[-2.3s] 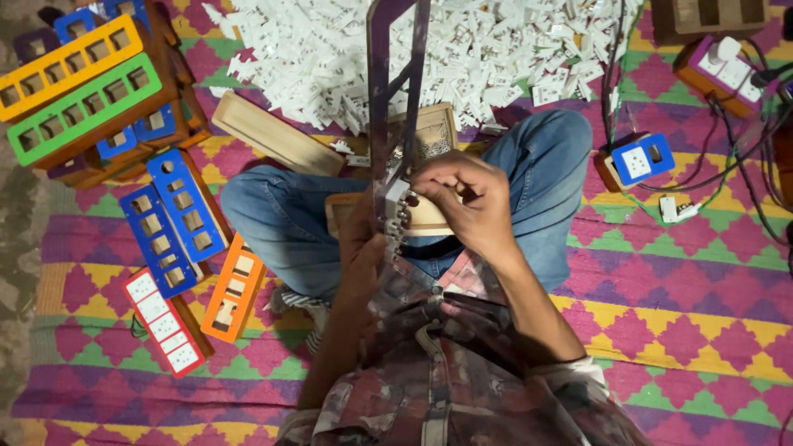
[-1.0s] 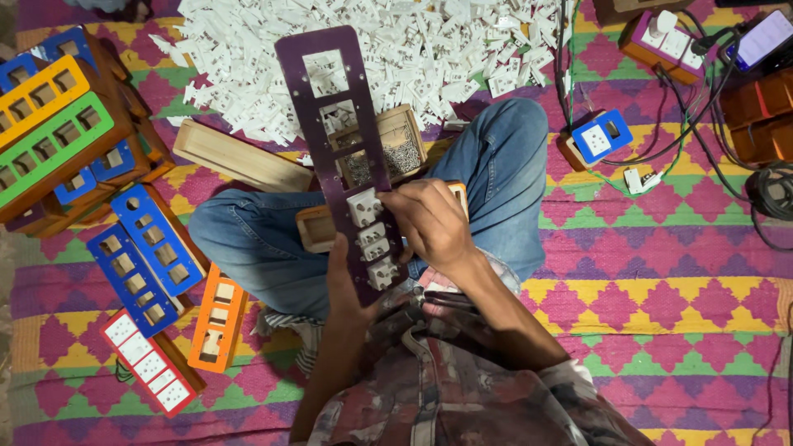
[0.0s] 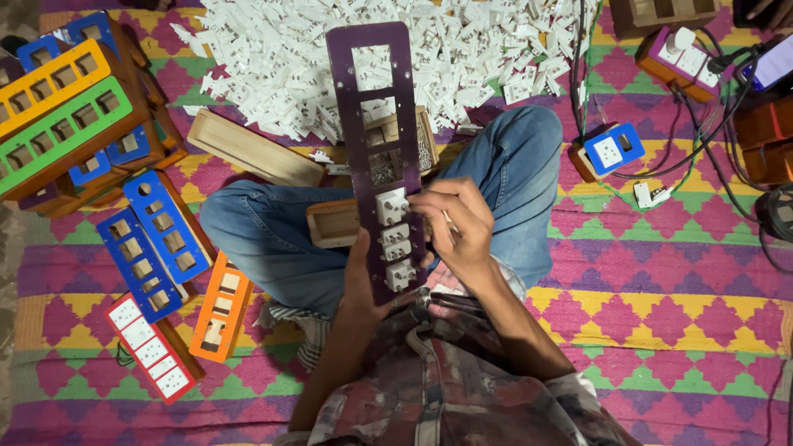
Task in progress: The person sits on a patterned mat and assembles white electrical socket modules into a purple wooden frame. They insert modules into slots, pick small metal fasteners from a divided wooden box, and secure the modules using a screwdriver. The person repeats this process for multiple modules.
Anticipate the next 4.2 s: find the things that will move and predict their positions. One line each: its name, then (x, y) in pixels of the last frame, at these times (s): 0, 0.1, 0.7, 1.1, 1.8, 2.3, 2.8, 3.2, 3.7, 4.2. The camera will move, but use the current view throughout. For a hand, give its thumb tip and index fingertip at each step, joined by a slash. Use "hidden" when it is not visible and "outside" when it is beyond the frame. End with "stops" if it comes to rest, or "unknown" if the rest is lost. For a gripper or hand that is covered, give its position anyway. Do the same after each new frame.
purple frame with white sockets: (382, 161) (382, 161) (385, 169) (383, 168) (392, 160) stops
right hand: (424, 201)/(419, 195) (423, 201)/(419, 196) (419, 207)/(419, 204) (423, 206)/(418, 201) (432, 205)/(427, 199) (424, 207)/(430, 204) (429, 211)/(430, 204) (429, 223)/(431, 203) (431, 217)/(436, 199) (432, 216)/(429, 207)

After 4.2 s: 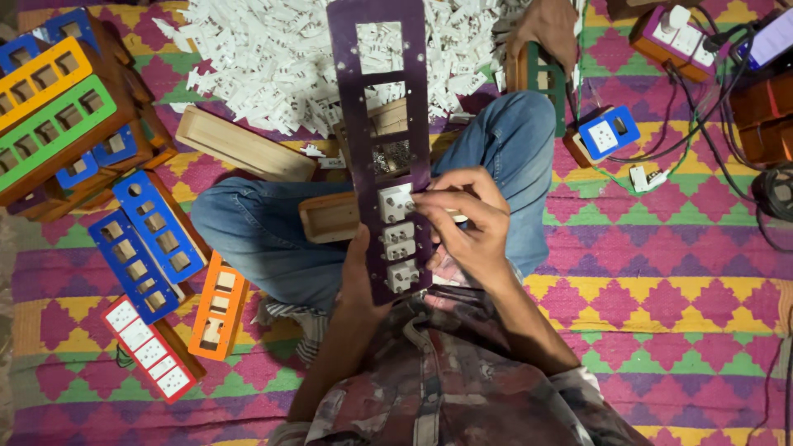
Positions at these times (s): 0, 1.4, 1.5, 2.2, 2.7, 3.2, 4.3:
purple frame with white sockets: (388, 151) (388, 155) (387, 156) (394, 159) (397, 153) (405, 153) (409, 155)
left hand: (359, 224)/(416, 220) (361, 226)/(414, 224) (358, 227)/(416, 225) (365, 226)/(416, 226) (365, 225)/(425, 227) (376, 231)/(416, 226) (383, 240)/(418, 217)
right hand: (425, 205)/(421, 195) (424, 207)/(427, 197) (423, 206)/(424, 197) (432, 208)/(426, 203) (429, 206)/(430, 203) (435, 207)/(439, 201) (437, 209)/(432, 199)

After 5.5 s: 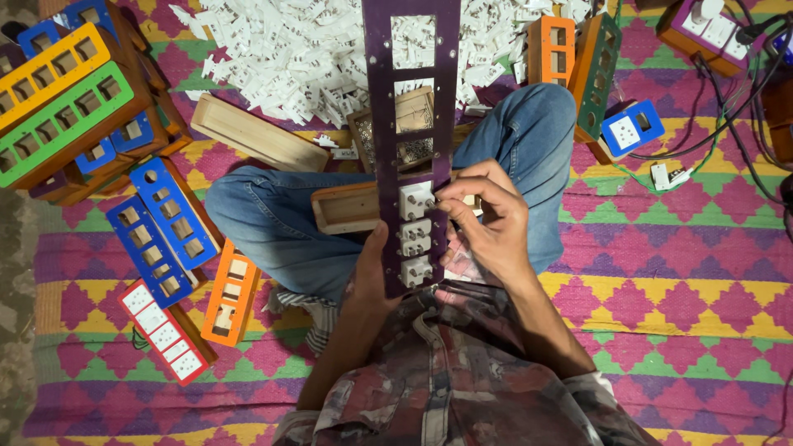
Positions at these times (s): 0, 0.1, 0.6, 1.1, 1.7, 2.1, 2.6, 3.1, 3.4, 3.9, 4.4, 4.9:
purple frame with white sockets: (413, 145) (413, 145) (413, 143) (412, 143) (412, 143) (410, 141) (408, 141) (399, 141) (395, 139) (401, 138) (400, 141) (407, 137)
left hand: (379, 222)/(437, 216) (378, 220)/(438, 218) (378, 219)/(435, 219) (378, 220)/(427, 216) (377, 221)/(426, 218) (374, 219)/(438, 221) (375, 219)/(429, 216) (368, 220)/(429, 214) (364, 220)/(421, 209) (366, 228)/(432, 216) (366, 231)/(417, 215) (421, 300)/(370, 237)
right hand: (443, 202)/(443, 192) (442, 201)/(442, 193) (444, 201)/(446, 192) (443, 201)/(444, 190) (441, 200)/(446, 190) (442, 203)/(447, 191) (436, 211)/(448, 188) (447, 215)/(450, 205) (451, 219)/(449, 208) (456, 227)/(460, 195) (458, 230)/(455, 212) (450, 240)/(452, 200)

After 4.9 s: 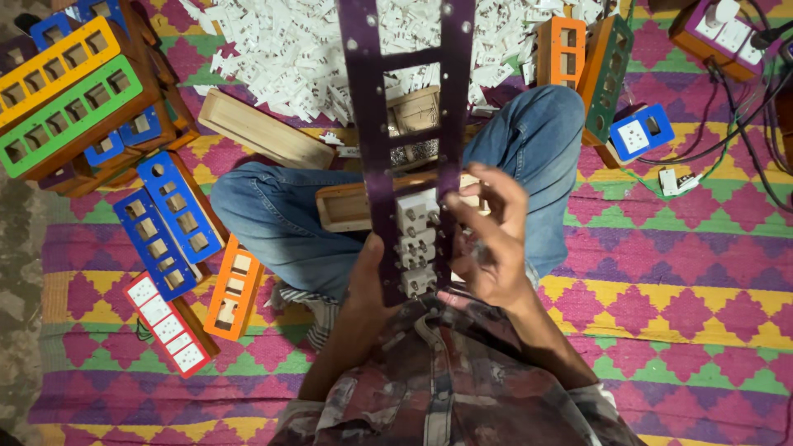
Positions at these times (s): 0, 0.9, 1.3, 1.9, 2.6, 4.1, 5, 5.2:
purple frame with white sockets: (413, 140) (456, 192) (550, 199) (562, 230) (490, 185) (406, 141) (413, 135) (415, 135)
left hand: (423, 303)/(373, 239) (433, 277)/(437, 212) (458, 290)/(444, 217) (471, 301)/(460, 225) (447, 270)/(436, 218) (379, 234)/(432, 219) (385, 229)/(418, 214) (386, 231)/(416, 207)
right hand: (453, 245)/(456, 205) (462, 215)/(470, 209) (474, 218)/(473, 218) (489, 220)/(485, 207) (491, 238)/(472, 218) (476, 242)/(443, 198) (469, 247)/(443, 195) (470, 253)/(432, 214)

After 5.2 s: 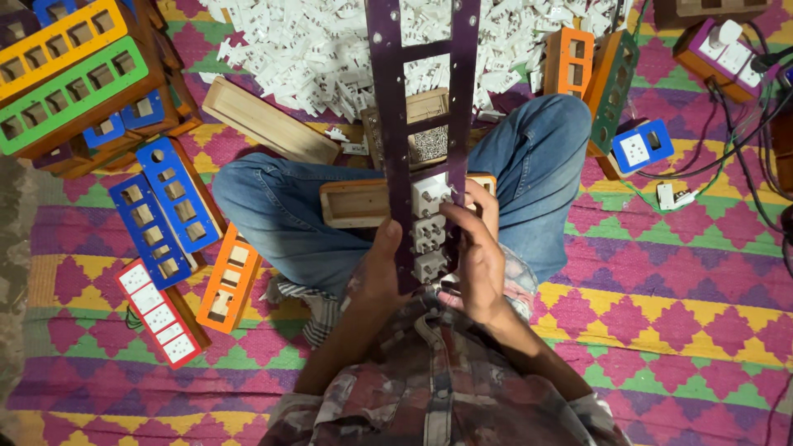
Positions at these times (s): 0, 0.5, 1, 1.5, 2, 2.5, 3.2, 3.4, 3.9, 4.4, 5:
purple frame with white sockets: (428, 130) (498, 130) (331, 142) (278, 147) (298, 143) (330, 126) (353, 127) (355, 127) (367, 127) (375, 135) (385, 143)
left hand: (393, 224)/(422, 203) (442, 230)/(408, 171) (333, 203)/(279, 171) (301, 210)/(242, 188) (314, 205)/(257, 183) (332, 192)/(280, 163) (350, 195)/(309, 164) (350, 196)/(311, 165) (361, 196)/(326, 162) (365, 200)/(336, 165) (371, 204)/(350, 168)
right hand: (480, 250)/(441, 210) (504, 198)/(496, 178) (474, 160)/(473, 160) (427, 136)/(423, 127) (428, 134)/(424, 130) (429, 115)/(423, 108) (443, 145)/(429, 127) (448, 147)/(435, 133) (433, 178)/(437, 172) (398, 200)/(392, 191) (398, 194)/(390, 188)

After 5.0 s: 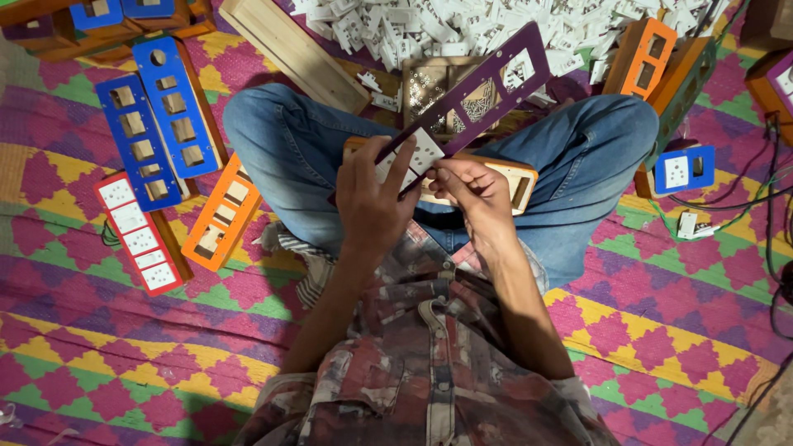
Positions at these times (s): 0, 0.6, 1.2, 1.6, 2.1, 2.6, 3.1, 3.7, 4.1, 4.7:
purple frame with white sockets: (455, 119) (456, 121) (464, 107) (446, 93) (340, 102) (325, 96) (336, 106) (362, 101) (392, 98) (465, 103)
left hand: (416, 180)/(413, 138) (418, 182)/(418, 141) (434, 185)/(431, 149) (423, 177)/(417, 145) (345, 159)/(332, 144) (331, 158)/(315, 145) (335, 160)/(321, 146) (351, 161)/(344, 148) (383, 169)/(372, 143) (433, 194)/(427, 161)
right hand: (444, 175)/(436, 165) (441, 175)/(443, 171) (452, 167)/(454, 157) (477, 142)/(468, 139) (446, 102)/(443, 95) (431, 97)/(427, 89) (433, 94)/(427, 86) (425, 91)/(425, 89) (438, 132)/(431, 125) (464, 164)/(466, 161)

